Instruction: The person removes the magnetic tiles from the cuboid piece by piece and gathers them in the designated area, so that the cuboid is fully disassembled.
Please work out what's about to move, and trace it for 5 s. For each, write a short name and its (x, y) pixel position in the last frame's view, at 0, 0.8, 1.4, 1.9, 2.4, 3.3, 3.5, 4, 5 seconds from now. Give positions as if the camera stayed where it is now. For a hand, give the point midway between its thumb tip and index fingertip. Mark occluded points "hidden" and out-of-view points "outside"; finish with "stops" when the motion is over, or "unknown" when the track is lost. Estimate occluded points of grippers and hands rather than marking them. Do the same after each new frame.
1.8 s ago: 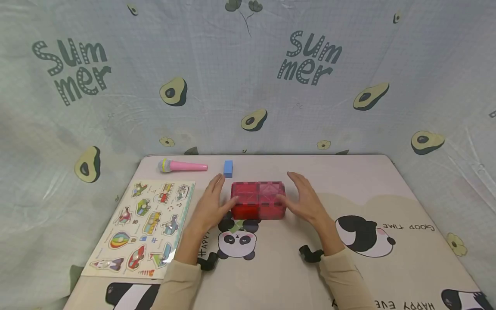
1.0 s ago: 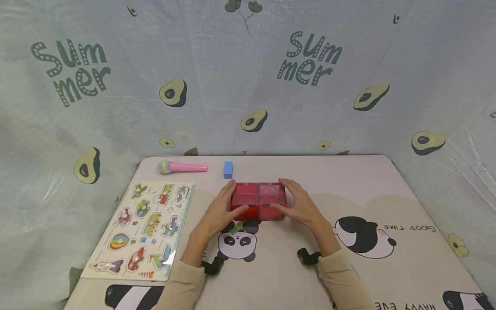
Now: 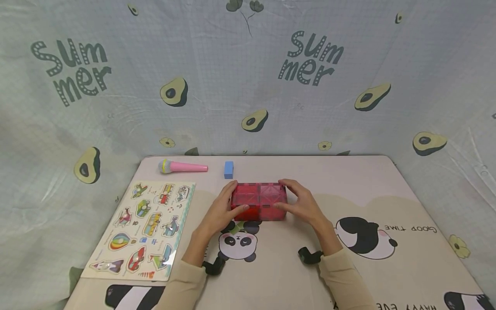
pink square magnetic tile: (273, 194) (273, 194) (273, 192) (273, 192) (273, 191) (284, 173) (287, 168) (290, 164) (295, 166)
right hand: (274, 194) (273, 194) (272, 193) (273, 192) (274, 190) (288, 170) (292, 165) (294, 162) (299, 165)

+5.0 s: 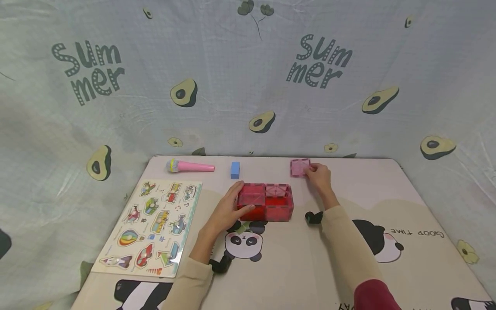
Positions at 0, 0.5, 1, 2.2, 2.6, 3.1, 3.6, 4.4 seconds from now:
right hand: (305, 167) (305, 171) (306, 170) (304, 161) (300, 167) (292, 178) (286, 187) (290, 190)

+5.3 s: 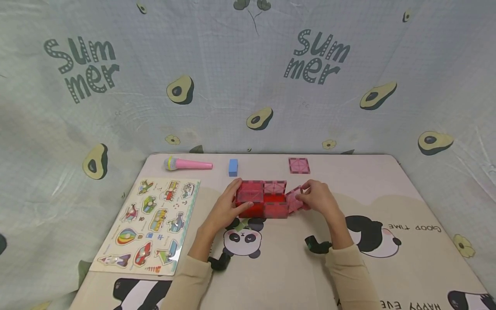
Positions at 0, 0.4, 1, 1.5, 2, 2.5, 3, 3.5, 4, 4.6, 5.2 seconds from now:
pink square magnetic tile: (295, 200) (295, 200) (296, 199) (304, 187) (315, 174) (324, 166) stops
right hand: (296, 193) (296, 196) (298, 197) (308, 185) (320, 172) (327, 165) (329, 165) (328, 165) (328, 167) (330, 166) (329, 158)

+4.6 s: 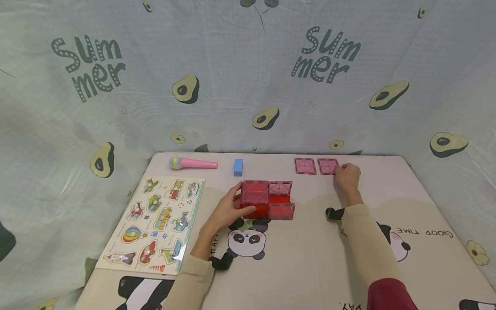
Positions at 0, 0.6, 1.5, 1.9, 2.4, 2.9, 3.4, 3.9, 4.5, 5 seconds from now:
pink square magnetic tile: (281, 212) (281, 212) (281, 212) (281, 212) (281, 212) (281, 212) (282, 214) (282, 216) (288, 210) (302, 199)
right hand: (337, 166) (337, 159) (310, 170) (297, 183) (287, 202) (286, 211) (287, 215) (286, 220) (294, 213) (306, 200)

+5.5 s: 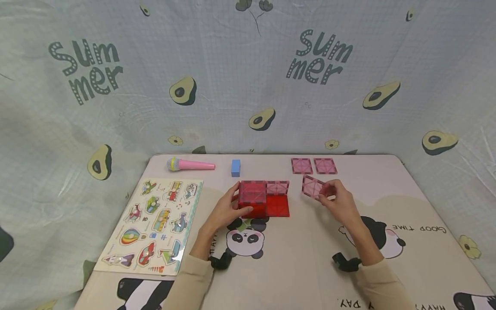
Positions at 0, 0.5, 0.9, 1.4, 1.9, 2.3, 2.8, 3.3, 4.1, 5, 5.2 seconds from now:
pink square magnetic tile: (314, 189) (334, 177) (342, 170) (350, 166) stops
right hand: (319, 192) (339, 179) (347, 170) (355, 162) (359, 160) (355, 164) (350, 167) (347, 168) (349, 157) (332, 158) (324, 160)

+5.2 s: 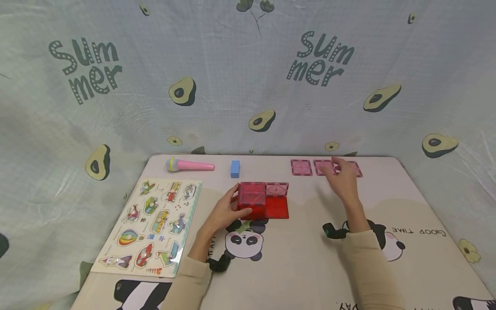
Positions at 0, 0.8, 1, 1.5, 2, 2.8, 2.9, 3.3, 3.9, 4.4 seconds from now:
pink square magnetic tile: (277, 189) (277, 189) (277, 189) (277, 189) (277, 189) (277, 188) (277, 188) (277, 187) (283, 182) (295, 179)
right hand: (324, 162) (298, 172) (293, 175) (283, 182) (280, 188) (280, 188) (280, 188) (281, 187) (287, 183) (299, 177)

